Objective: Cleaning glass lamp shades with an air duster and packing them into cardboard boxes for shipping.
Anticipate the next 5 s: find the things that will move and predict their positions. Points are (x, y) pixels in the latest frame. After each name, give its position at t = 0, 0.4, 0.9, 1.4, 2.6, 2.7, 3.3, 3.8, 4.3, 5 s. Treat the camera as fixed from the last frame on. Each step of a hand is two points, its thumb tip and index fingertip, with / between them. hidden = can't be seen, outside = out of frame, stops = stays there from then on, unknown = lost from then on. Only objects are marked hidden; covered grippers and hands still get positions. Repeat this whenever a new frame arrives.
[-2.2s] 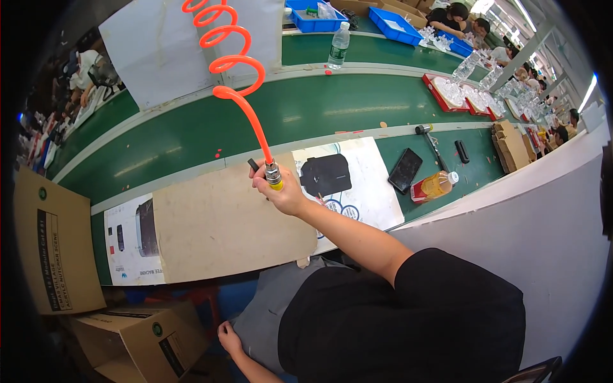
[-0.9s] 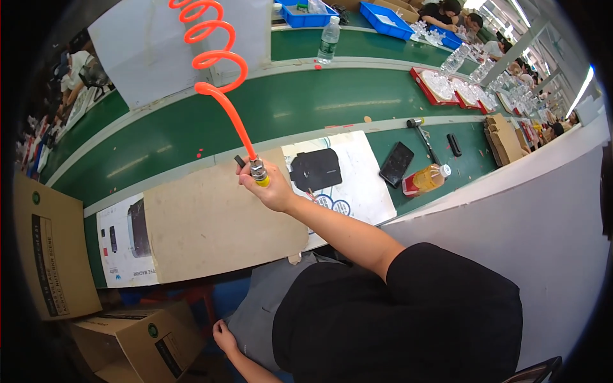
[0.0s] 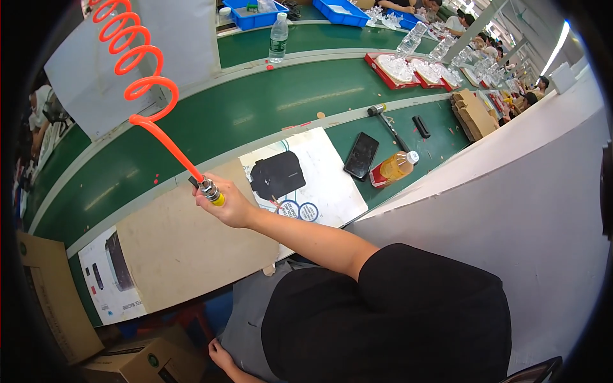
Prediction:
yellow air duster gun with orange coiled hose: (216, 196) (217, 193) (218, 194) (216, 196) (229, 192) (230, 192) (232, 188) (230, 194) (225, 248) (176, 291)
right hand: (199, 200)/(204, 201) (200, 197)/(205, 199) (201, 197)/(206, 199) (199, 201)/(203, 201) (211, 179)/(214, 187) (212, 178)/(214, 187) (215, 173)/(213, 179) (212, 179)/(214, 186) (207, 236)/(210, 243) (161, 288)/(165, 293)

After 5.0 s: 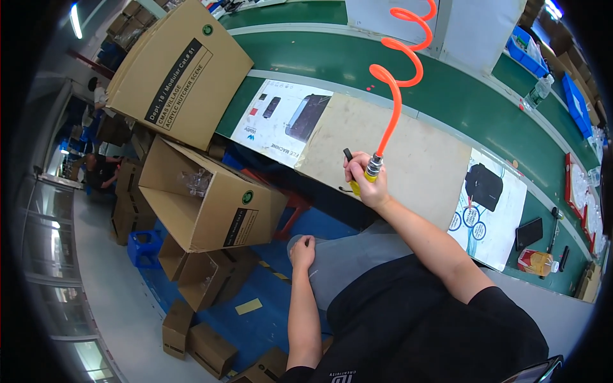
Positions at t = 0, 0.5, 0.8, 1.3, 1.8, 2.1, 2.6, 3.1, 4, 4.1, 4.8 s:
yellow air duster gun with orange coiled hose: (362, 179) (423, 147) (480, 146) (490, 144) (492, 153) (489, 183) (508, 179) (505, 174) (499, 161) stops
right hand: (353, 165)/(350, 172) (420, 128)/(415, 135) (480, 124)/(476, 129) (490, 123)/(484, 127) (494, 132)/(488, 136) (487, 158)/(485, 165) (513, 154)/(509, 159) (513, 152)/(508, 157) (507, 140)/(501, 145) (504, 141)/(498, 146) (504, 144)/(497, 147)

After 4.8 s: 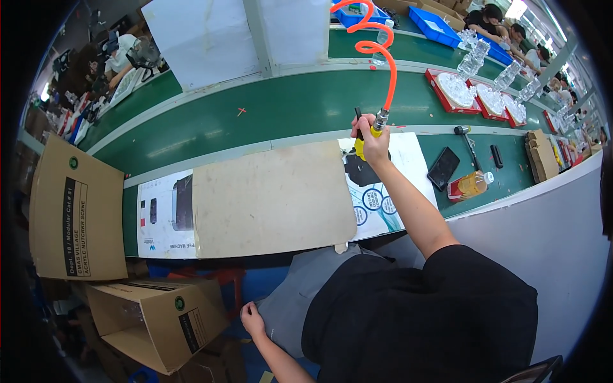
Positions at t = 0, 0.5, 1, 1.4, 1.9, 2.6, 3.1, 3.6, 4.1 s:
yellow air duster gun with orange coiled hose: (367, 140) (365, 140) (367, 134) (368, 139) (385, 132) (442, 162) (256, 159) hidden hidden
clear glass lamp on white base in red tray: (456, 85) (456, 85) (456, 85) (456, 85) (456, 85) (456, 85) (456, 85) (454, 62) (459, 23)
left hand: (250, 303)/(250, 303) (251, 304)/(251, 303) (251, 304)/(251, 304) (249, 305)/(250, 304) (222, 256)/(211, 247) (221, 241)/(207, 234) (246, 138)/(235, 116) (196, 234)/(199, 242) (197, 200)/(192, 195)
right hand: (361, 118)/(356, 125) (359, 118)/(354, 127) (357, 114)/(355, 125) (364, 113)/(358, 122) (374, 118)/(371, 125) (443, 144)/(439, 151) (258, 175)/(258, 157) (463, 45)/(479, 41) (429, 42)/(445, 33)

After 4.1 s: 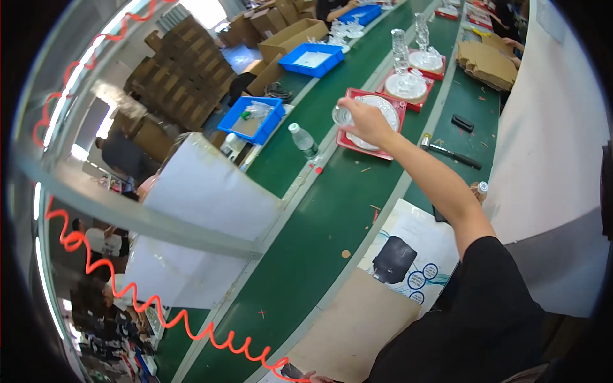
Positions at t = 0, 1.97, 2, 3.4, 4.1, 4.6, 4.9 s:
yellow air duster gun with orange coiled hose: hidden (321, 352) (320, 352) (331, 365) stops
clear glass lamp on white base in red tray: (366, 122) (347, 316) (353, 304) (339, 309) stops
left hand: (312, 375)/(303, 373) (319, 312)/(313, 311) (318, 312)/(312, 312) (344, 334)/(320, 327) stops
right hand: (342, 124)/(346, 101) (314, 353)/(298, 315) (315, 356)/(297, 312) (366, 332)/(364, 327) (347, 272)/(348, 269) (338, 253)/(338, 250) (347, 273)/(344, 270)

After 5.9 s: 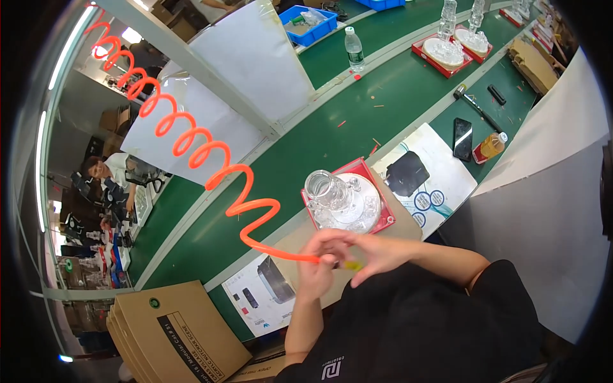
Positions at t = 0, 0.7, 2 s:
yellow air duster gun with orange coiled hose: (347, 264) (427, 193) (387, 213)
left hand: (335, 252)/(340, 231) (346, 177)/(319, 158) (326, 225)/(315, 214)
right hand: (348, 273)/(332, 250) (419, 164)/(394, 139) (375, 197)/(371, 195)

